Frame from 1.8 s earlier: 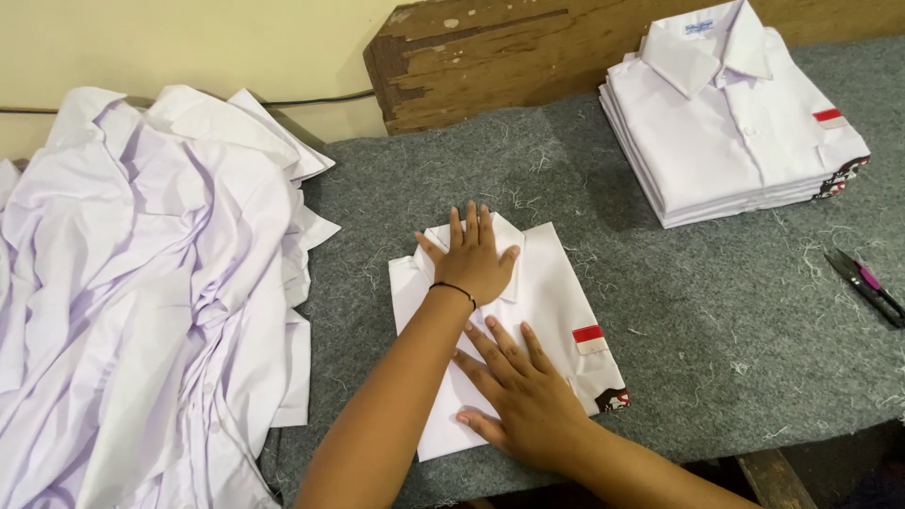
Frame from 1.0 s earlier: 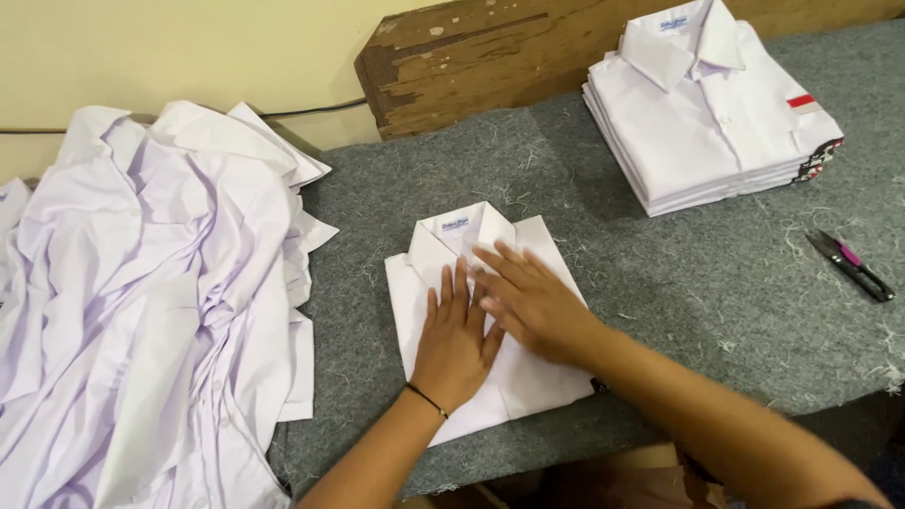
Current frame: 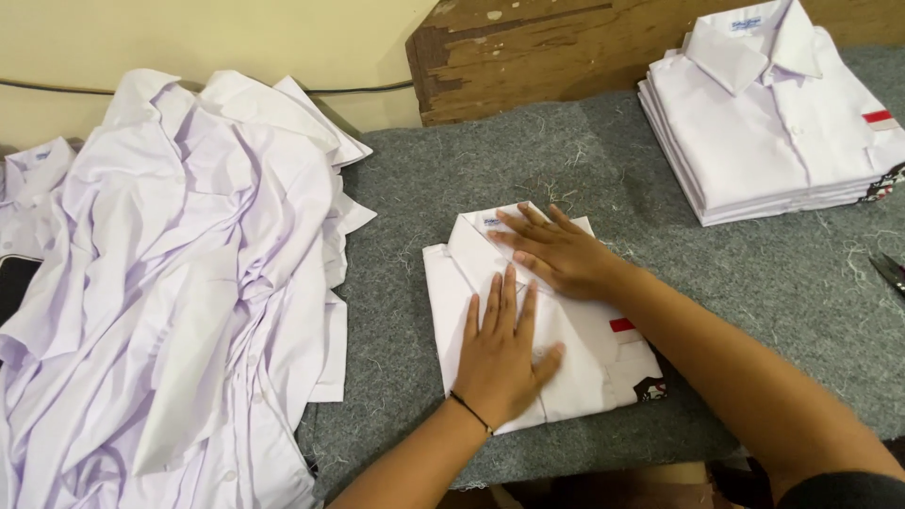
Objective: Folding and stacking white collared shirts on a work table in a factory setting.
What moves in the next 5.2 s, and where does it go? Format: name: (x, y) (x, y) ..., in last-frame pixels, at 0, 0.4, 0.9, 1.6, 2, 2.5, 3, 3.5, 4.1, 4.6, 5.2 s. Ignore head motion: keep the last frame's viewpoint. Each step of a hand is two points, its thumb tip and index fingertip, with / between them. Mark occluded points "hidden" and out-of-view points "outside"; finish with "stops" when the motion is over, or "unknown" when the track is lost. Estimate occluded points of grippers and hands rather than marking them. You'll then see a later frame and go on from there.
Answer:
left hand: (561, 349)/(532, 285) (579, 370)/(550, 292) (576, 371)/(548, 296) (603, 416)/(601, 348) (622, 444)/(614, 367) (583, 442)/(594, 424) (538, 319)/(534, 298) (527, 296)/(529, 296) (463, 282)/(461, 268) (536, 282)/(537, 266) (532, 265)/(529, 265)
right hand: (514, 256)/(491, 236) (473, 256)/(442, 243) (446, 260)/(411, 248) (513, 231)/(491, 203) (566, 234)/(553, 197) (567, 387)/(553, 328) (595, 403)/(577, 365) stops

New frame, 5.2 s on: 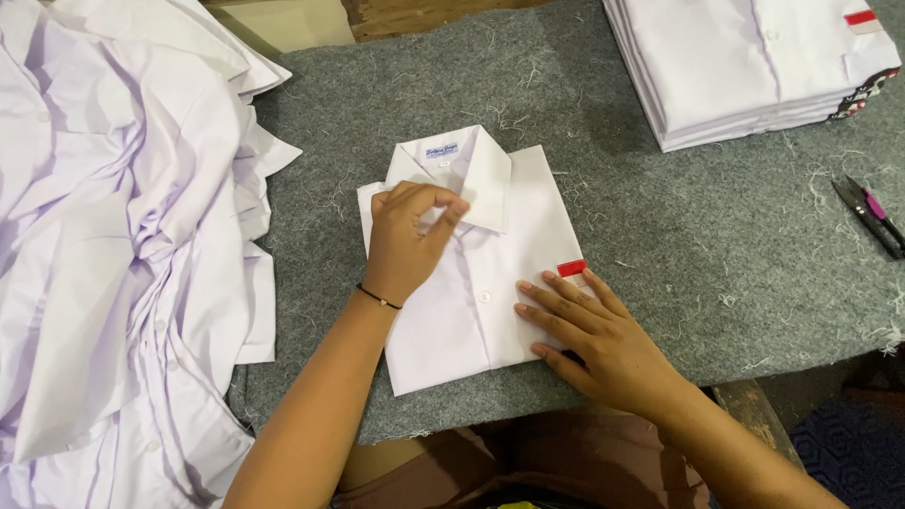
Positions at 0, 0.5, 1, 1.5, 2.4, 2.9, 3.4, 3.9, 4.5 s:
left hand: (467, 209)/(464, 210) (493, 230)/(492, 231) (505, 233)/(499, 231) (518, 215)/(518, 207) (507, 145)/(484, 112) (502, 209)/(487, 164) (504, 194)/(480, 146) (489, 149)/(461, 113) (453, 369)/(410, 297)

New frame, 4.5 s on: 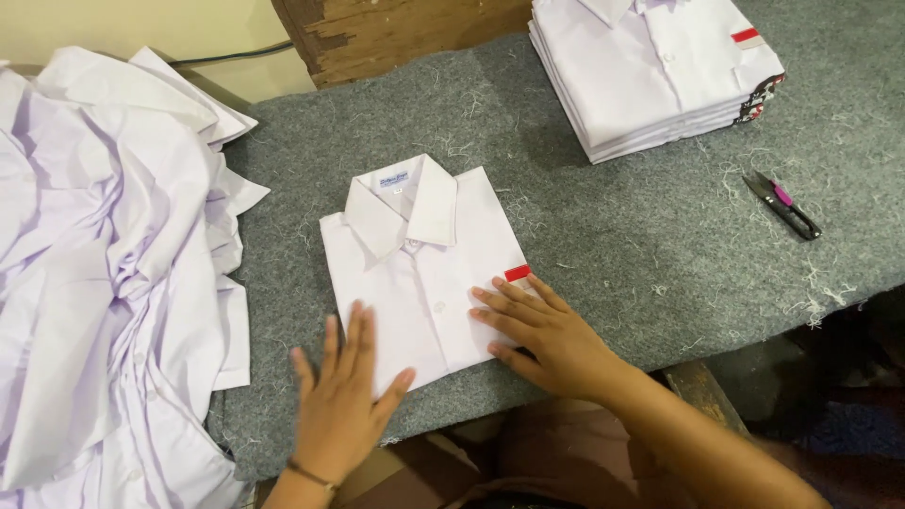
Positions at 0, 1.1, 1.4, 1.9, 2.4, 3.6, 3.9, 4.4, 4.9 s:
left hand: (411, 372)/(368, 309) (423, 387)/(404, 328) (423, 388)/(405, 329) (424, 389)/(403, 331) (424, 390)/(403, 332) (426, 387)/(405, 331) (425, 387)/(406, 330) (412, 382)/(408, 335) (411, 387)/(409, 340)
right hand: (494, 348)/(472, 309) (508, 234)/(514, 187) (474, 274)/(469, 224) (469, 267)/(466, 217) (469, 270)/(465, 218) (469, 321)/(461, 265) (488, 291)/(485, 235) (520, 302)/(519, 245) (515, 373)/(498, 322)

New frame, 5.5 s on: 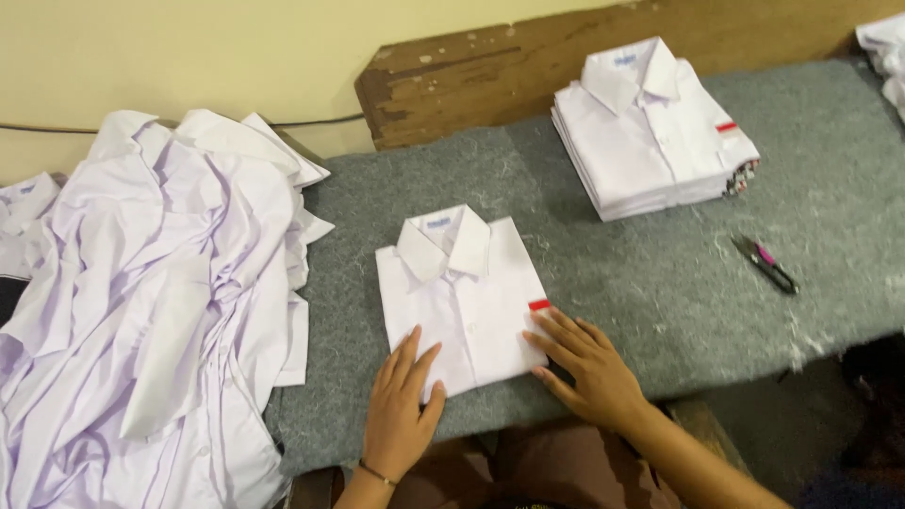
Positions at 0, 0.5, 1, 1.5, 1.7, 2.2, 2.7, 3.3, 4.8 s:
folded white collared shirt: (462, 300) (462, 300) (467, 288) (567, 173) (635, 107) (644, 125) (650, 120) stops
left hand: (438, 382)/(438, 343) (385, 313)/(367, 298) (394, 281)/(390, 277) (498, 178)/(483, 160) (566, 106)/(544, 91) (583, 117)/(567, 95) (603, 103)/(567, 97) (594, 108)/(561, 99) (639, 73)/(612, 57)
right hand: (537, 371)/(527, 331) (532, 277)/(538, 244) (526, 239)/(512, 237) (644, 136)/(635, 123) (713, 67)/(704, 50) (712, 85)/(706, 79) (695, 72)/(718, 81) (688, 77)/(696, 98) (634, 88)/(647, 55)

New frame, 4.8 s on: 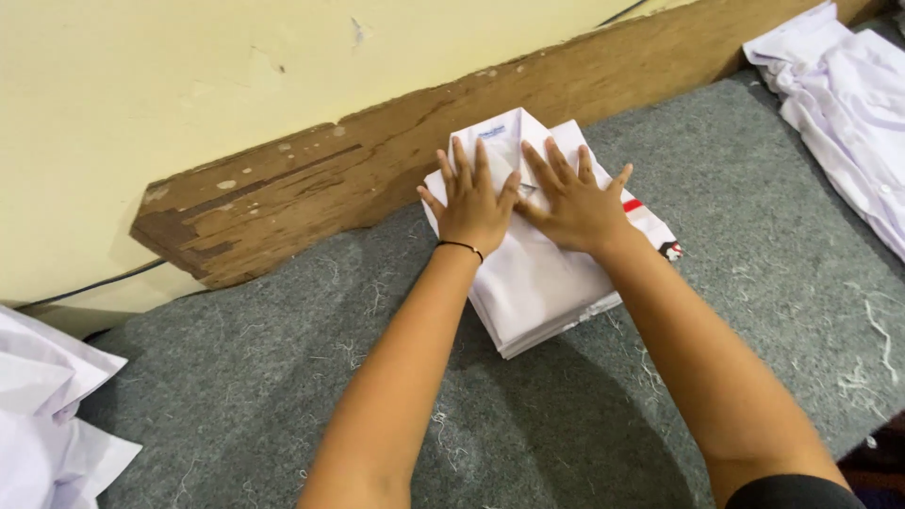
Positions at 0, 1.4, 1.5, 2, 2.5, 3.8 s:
left hand: (516, 174)/(480, 146) (453, 489)/(435, 409) outside/(399, 471) outside outside outside
right hand: (513, 199)/(522, 146) (465, 441)/(463, 376) outside/(416, 457) outside outside outside

